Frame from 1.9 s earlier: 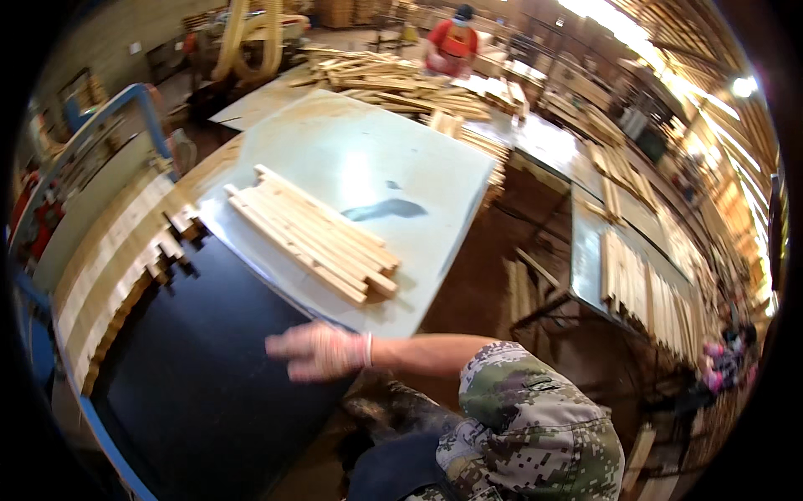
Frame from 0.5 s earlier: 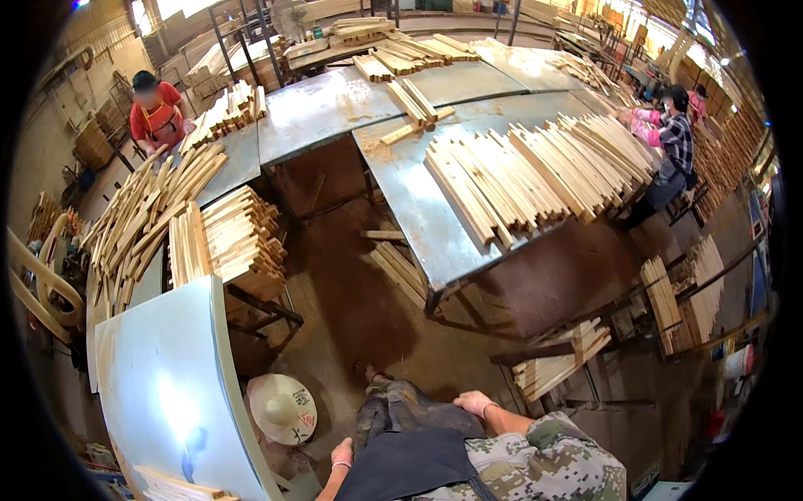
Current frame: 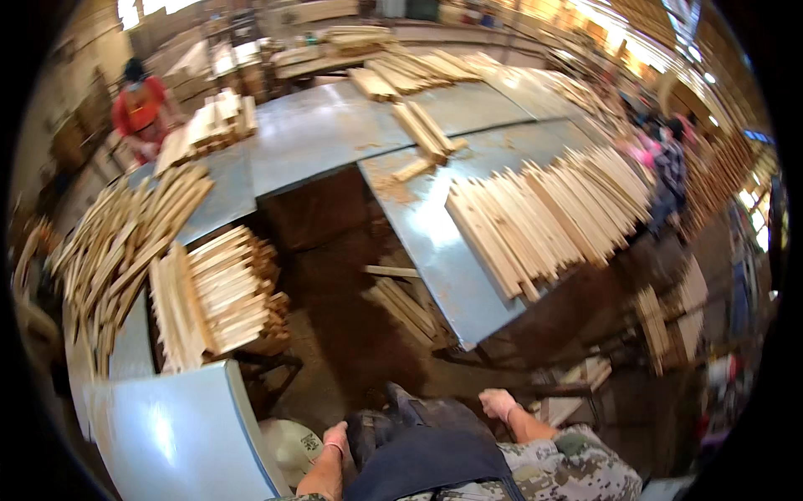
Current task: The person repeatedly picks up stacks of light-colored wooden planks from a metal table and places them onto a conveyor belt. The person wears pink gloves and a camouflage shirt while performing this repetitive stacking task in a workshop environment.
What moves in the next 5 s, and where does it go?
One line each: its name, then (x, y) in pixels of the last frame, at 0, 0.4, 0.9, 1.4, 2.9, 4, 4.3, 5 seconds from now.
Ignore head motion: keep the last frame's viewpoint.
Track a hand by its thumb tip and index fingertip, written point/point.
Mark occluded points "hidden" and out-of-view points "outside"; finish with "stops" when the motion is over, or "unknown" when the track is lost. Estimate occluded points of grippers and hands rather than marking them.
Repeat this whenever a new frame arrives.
wide batch of pale wooden strips: (504, 233) (504, 233) (504, 233) (504, 233) (480, 280) outside outside outside
left hand: (344, 422)/(343, 429) (336, 381)/(334, 388) (356, 402)/(352, 411) (451, 273)/(435, 261) (456, 303)/(435, 305) outside outside unknown
right hand: (483, 407)/(483, 406) (488, 372)/(494, 366) (549, 275)/(567, 271) (565, 259)/(577, 258) (530, 285)/(521, 284) (216, 434)/(211, 424) (177, 451)/(177, 443) (158, 480)/(161, 458)

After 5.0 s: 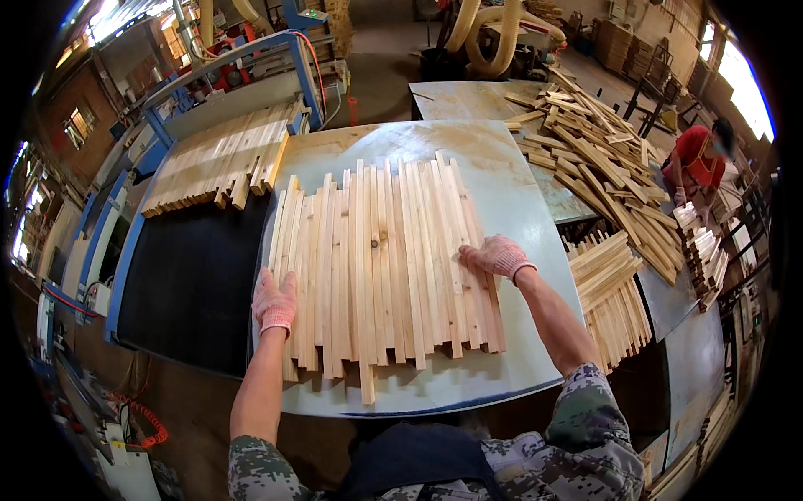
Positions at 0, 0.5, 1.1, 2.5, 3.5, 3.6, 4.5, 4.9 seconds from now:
right hand: (467, 249)/(488, 257) (481, 234)/(481, 246) (489, 226)/(483, 237) (497, 212)/(487, 218) (495, 212)/(488, 224) (495, 212)/(488, 224) (496, 213)/(490, 214) (495, 213)/(488, 215)

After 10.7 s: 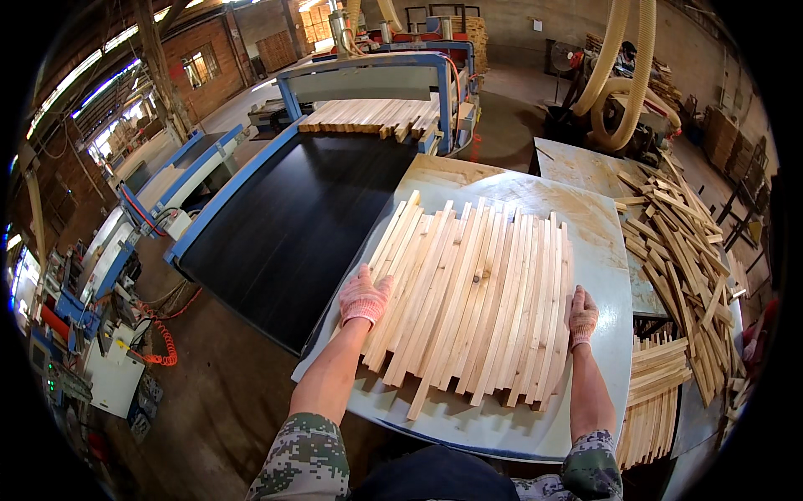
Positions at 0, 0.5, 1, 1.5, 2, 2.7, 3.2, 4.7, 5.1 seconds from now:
small bundle of pale wooden strips: (394, 259) (393, 258) (393, 261) (392, 257) (384, 260) (244, 224) (235, 218) hidden hidden
wide batch of pale wooden strips: (486, 303) (484, 302) (485, 303) (481, 302) (482, 301) (306, 252) (278, 234) hidden hidden
left hand: (389, 278)/(360, 265) (390, 278)/(361, 266) (390, 278)/(360, 265) (388, 278)/(359, 264) (399, 286)/(372, 262) (267, 246)/(254, 234) (250, 248)/(248, 236) outside outside
right hand: (580, 289)/(577, 290) (580, 289)/(578, 289) (581, 289)/(577, 290) (575, 290)/(567, 300) (565, 308)/(572, 322) (352, 275)/(365, 276) (289, 266)/(294, 260) outside outside

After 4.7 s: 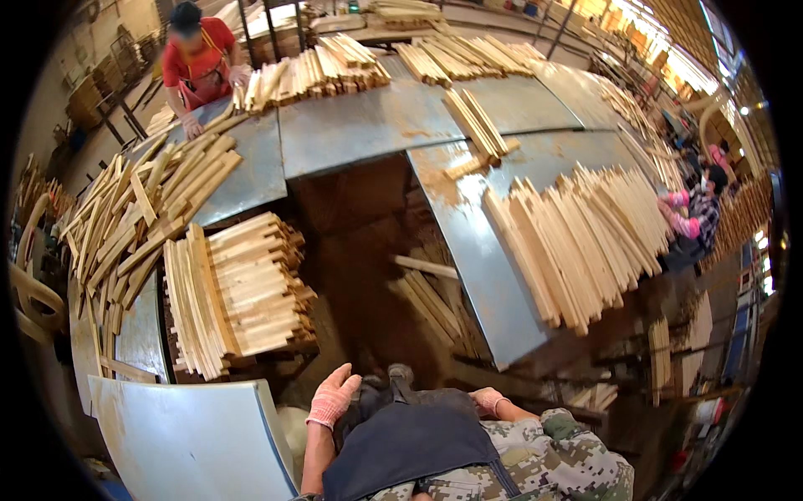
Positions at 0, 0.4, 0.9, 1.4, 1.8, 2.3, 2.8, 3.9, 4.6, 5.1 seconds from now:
bundle of mixed tan wooden strips: (348, 56) (348, 56) (348, 56) (348, 56) (348, 56) (348, 56) (347, 59) (294, 96) (252, 260) (243, 270)
single wide brown plank: hidden hidden hidden hidden hidden (331, 53) (334, 55) (272, 100) (230, 270) (223, 276)
left hand: (358, 377)/(349, 365) (346, 299)/(340, 292) (342, 223)/(333, 225) (322, 174)/(319, 182) (326, 143)/(323, 153) (336, 78)/(325, 83) (341, 78)/(333, 79) (313, 103)/(298, 120) (271, 289)/(259, 305) (238, 300)/(245, 331)
right hand: (470, 407)/(467, 403) (442, 332)/(443, 340) (420, 260)/(422, 267) (386, 197)/(391, 206) (380, 129)/(384, 136) (367, 58)/(375, 57) (358, 65)/(364, 67) (317, 95)/(317, 92) (301, 276)/(296, 268) (268, 286)/(284, 283)

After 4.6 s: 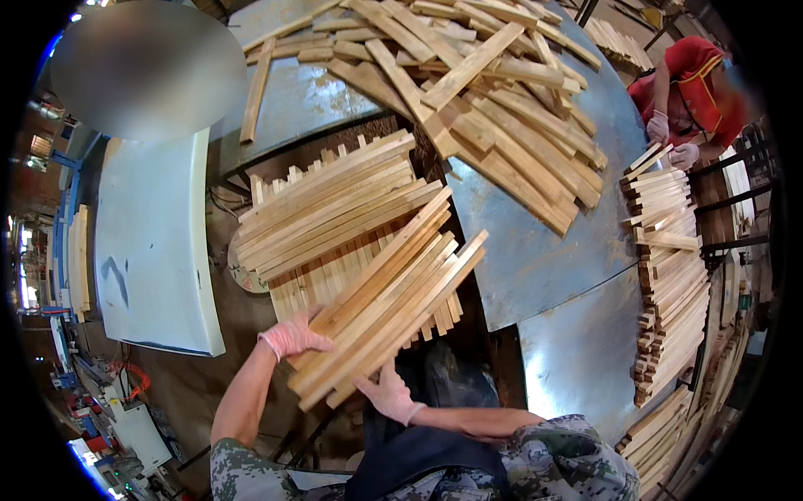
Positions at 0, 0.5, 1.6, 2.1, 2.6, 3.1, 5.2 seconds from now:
bundle of mixed tan wooden strips: (389, 307) (378, 286) (364, 289) (358, 292) (356, 289) (367, 289) (405, 289)
single wide brown plank: (374, 273) (375, 248) (353, 252) (353, 252) (353, 252) (353, 252) (564, 343)
left hand: (335, 352)/(332, 313) (335, 287)/(312, 277) (318, 320)/(335, 335) (318, 319)/(331, 329) (290, 284)/(287, 276) (309, 206)/(285, 194) (463, 370)/(473, 338)
right hand: (357, 379)/(384, 354) (356, 326)/(360, 345) (346, 316)/(340, 325) (356, 307)/(350, 319) (360, 312)/(353, 328) (336, 317)/(334, 320) (570, 353)/(571, 337)

